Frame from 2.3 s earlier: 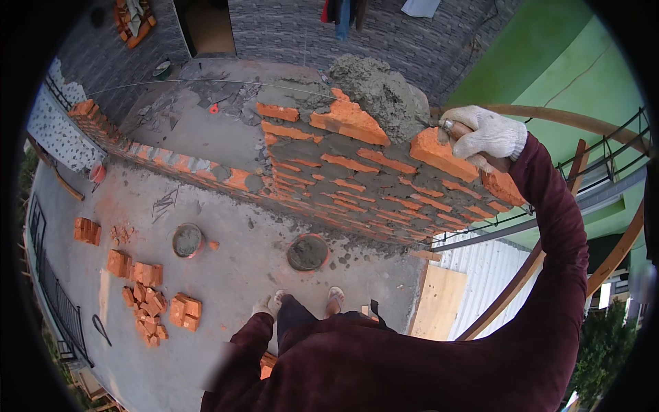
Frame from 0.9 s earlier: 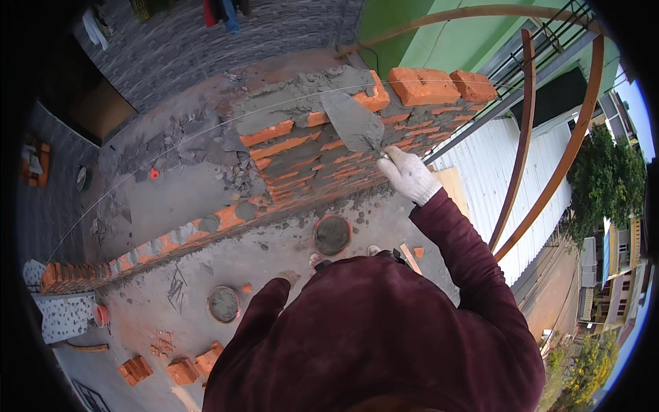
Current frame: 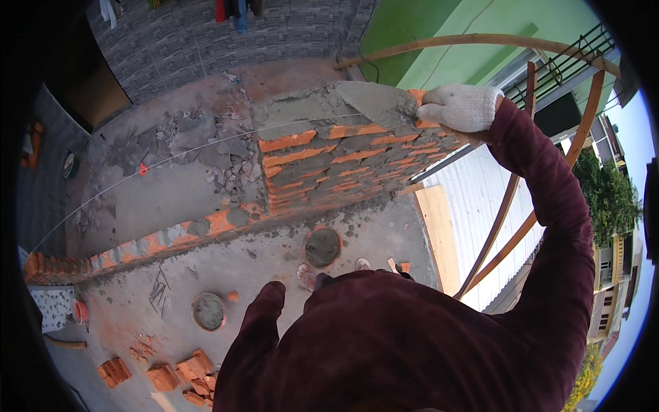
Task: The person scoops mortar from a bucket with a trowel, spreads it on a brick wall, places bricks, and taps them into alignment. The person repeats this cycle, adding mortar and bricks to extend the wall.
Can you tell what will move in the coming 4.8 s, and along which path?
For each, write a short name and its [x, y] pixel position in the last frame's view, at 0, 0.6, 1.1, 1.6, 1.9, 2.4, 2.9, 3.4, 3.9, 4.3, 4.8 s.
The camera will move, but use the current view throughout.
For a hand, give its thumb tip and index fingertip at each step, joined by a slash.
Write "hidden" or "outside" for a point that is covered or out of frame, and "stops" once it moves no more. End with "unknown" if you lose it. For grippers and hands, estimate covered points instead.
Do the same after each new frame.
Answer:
steel trowel with wooden handle: [389, 106] [391, 105] [444, 107] [369, 67] [457, 78] [371, 133] [358, 196] [336, 232] [378, 261] [364, 304] [371, 305]
orange clay brick: hidden hidden hidden hidden hidden hidden [361, 369] [361, 369] [358, 374] [371, 374] [412, 355]
left hand: [292, 278]/[289, 279] [272, 282]/[269, 282] [289, 273]/[286, 273] [285, 262]/[283, 261] [282, 281]/[280, 281] [281, 280]/[277, 279] [403, 338]/[395, 343] [403, 335]/[403, 342] [346, 356]/[369, 367] [375, 368]/[370, 362] [398, 364]/[387, 338]
right hand: [422, 110]/[438, 123] [436, 113]/[438, 121] [480, 122]/[484, 120] [420, 87]/[414, 77] [493, 116]/[490, 103] [401, 166]/[400, 156] [376, 205]/[372, 192] [360, 231]/[356, 225] [398, 261]/[396, 257] [386, 303]/[383, 299] [396, 322]/[374, 317]

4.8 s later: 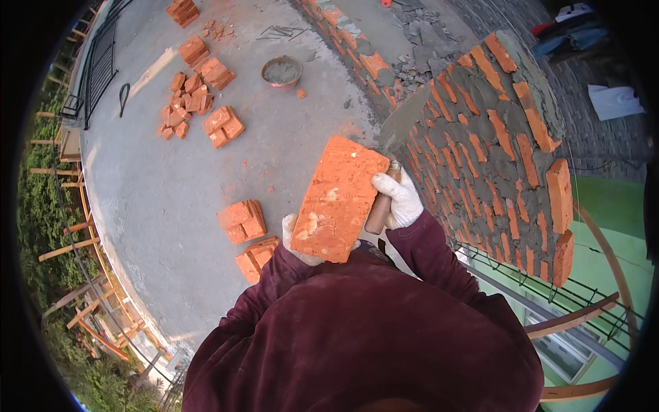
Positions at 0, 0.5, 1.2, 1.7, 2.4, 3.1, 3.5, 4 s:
steel trowel with wooden handle: [394, 139] [548, 137] [517, 192] [478, 189] [498, 167] [576, 93] [562, 86] [560, 82]
orange clay brick: [338, 199] [490, 118] [551, 46] [536, 62] [532, 59] [530, 58] [529, 57] [527, 50]
left hand: [296, 218]/[331, 197] [441, 177]/[448, 84] [527, 36]/[568, 48] [514, 55]/[554, 71] [508, 57]/[549, 73] [522, 52]/[540, 65] stops
right hand: [376, 178]/[369, 160] [492, 129]/[499, 140] [495, 180]/[485, 185] [453, 166]/[444, 173] [465, 146]/[460, 155] [548, 89]/[563, 109] [556, 81]/[562, 96] [557, 76]/[560, 95]

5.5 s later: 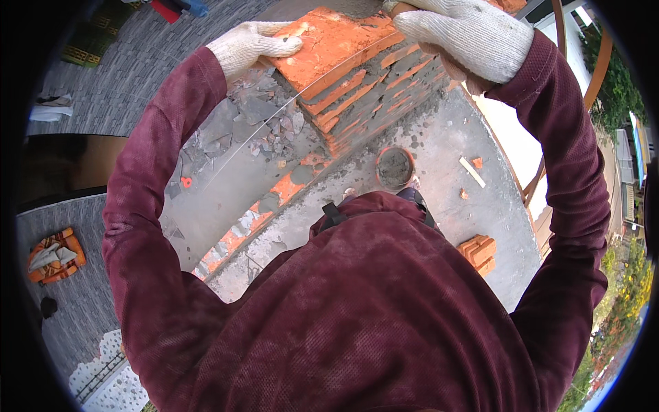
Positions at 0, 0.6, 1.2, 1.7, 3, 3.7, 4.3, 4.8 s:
steel trowel with wooden handle: [391, 7] outside outside outside [362, 153] [401, 115] [442, 136] [393, 152]
orange clay brick: [332, 48] [340, 42] [346, 44] [343, 47] [347, 40] [346, 40] [331, 51] [331, 51]
left hand: [298, 43]/[297, 28] [298, 47]/[289, 43] [308, 49]/[290, 50] [307, 49]/[304, 43] [331, 37]/[342, 19] [324, 38]/[320, 34] [429, 175]/[420, 182] [475, 216]/[455, 219]
right hand: [408, 22]/[407, 24] outside [426, 11]/outside [442, 28]/[442, 14] [370, 200]/[369, 205] [440, 166]/[442, 161] [468, 146]/[466, 142] [407, 144]/[406, 140]

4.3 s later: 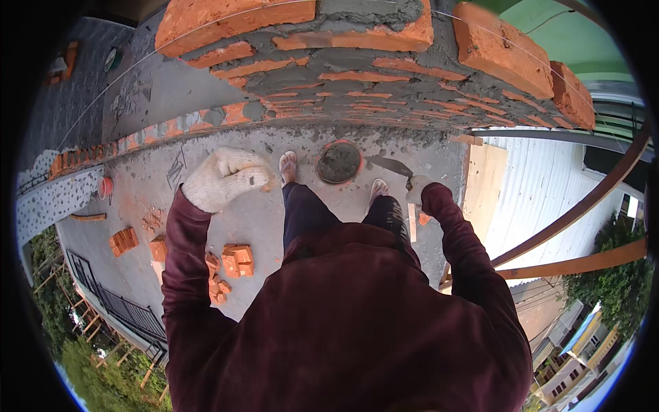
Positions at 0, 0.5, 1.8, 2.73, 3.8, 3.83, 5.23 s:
steel trowel with wooden handle: [394, 167] [350, 148] [367, 166] [365, 202] [588, 66] [593, 94] [500, 68]
orange mortar bucket: [339, 162] [339, 162] [344, 159] [345, 209] [390, 147] [387, 146] [396, 156]
left hand: [264, 185]/[270, 186] [372, 259]/[354, 247] [349, 174]/[346, 172] [299, 236]/[297, 212] [354, 173]/[355, 151] [351, 174]/[351, 154] [355, 172]/[359, 139]
right hand: [411, 196]/[413, 191] [368, 151]/[371, 147] [376, 172]/[377, 168] [417, 241]/[417, 229] [604, 142]/[605, 135] [608, 176]/[606, 171] [537, 104]/[538, 122]

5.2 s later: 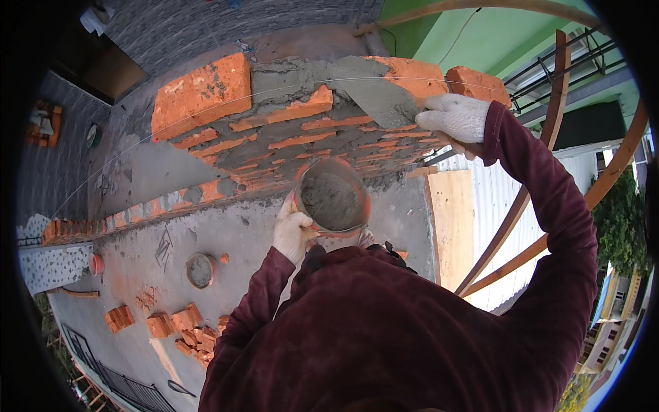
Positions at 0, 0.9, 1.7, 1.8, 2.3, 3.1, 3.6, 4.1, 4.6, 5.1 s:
steel trowel with wooden handle: [385, 101] [415, 187] [408, 220] [420, 212] [497, 69] [511, 137] [493, 112] [493, 114] [503, 53] [441, 29]
orange mortar bucket: [332, 197] [399, 211] [408, 196] [406, 190] [398, 180] [404, 186] [390, 192] [387, 190] [381, 196] [354, 207]
left hand: [306, 218]/[305, 193] [380, 166]/[377, 169] [374, 151]/[377, 162] [366, 148]/[371, 159] [354, 160]/[360, 173] [377, 162]/[378, 168] [362, 168]/[364, 176] [358, 167]/[359, 173] [357, 173]/[356, 183] [319, 187]/[326, 196]
right hand: [421, 115]/[432, 129] [444, 222]/[442, 212] [440, 264]/[434, 254] [457, 256]/[451, 246] [544, 114]/[538, 106] [536, 157]/[529, 170] [514, 129]/[516, 144] [516, 131]/[517, 145] [538, 88]/[536, 78] [501, 55]/[497, 49]

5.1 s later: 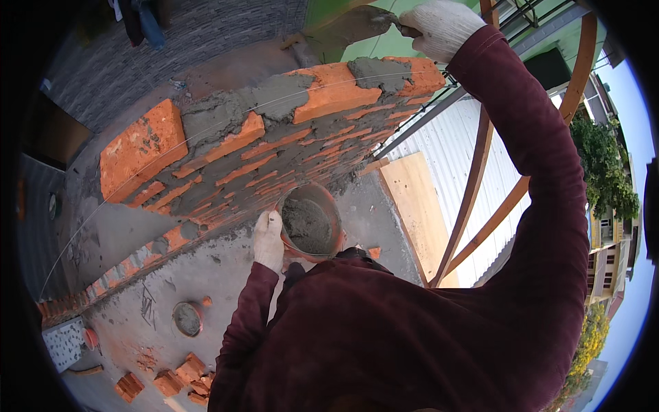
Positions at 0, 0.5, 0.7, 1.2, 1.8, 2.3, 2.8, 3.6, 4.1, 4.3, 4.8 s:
steel trowel with wooden handle: [355, 26] [403, 116] [374, 161] [325, 241] [342, 254] [349, 182] [286, 62] [249, 147] [357, 137] [282, 121] [312, 113]
orange mortar bucket: [310, 221] [288, 225] [295, 232] [316, 240] [344, 240] [304, 222] [290, 222] [260, 231] [260, 228] [264, 226] [268, 230]
left hand: [272, 211]/[281, 218] [237, 223]/[246, 221] [234, 229]/[243, 223] [256, 227]/[258, 226] [293, 228]/[291, 225] [240, 251]/[248, 242] [236, 234]/[250, 232] [215, 233]/[226, 233] [220, 229]/[232, 231] [225, 223]/[237, 224] [228, 221]/[240, 229]
right hand: [421, 36]/[416, 31] [422, 150]/[420, 145] [410, 178]/[412, 167] [363, 221]/[356, 215] [374, 259]/[378, 248] [414, 188]/[401, 181] [355, 78]/[350, 68] [274, 184]/[273, 190] [396, 166]/[396, 173] [326, 135]/[344, 149] [351, 114]/[375, 131]

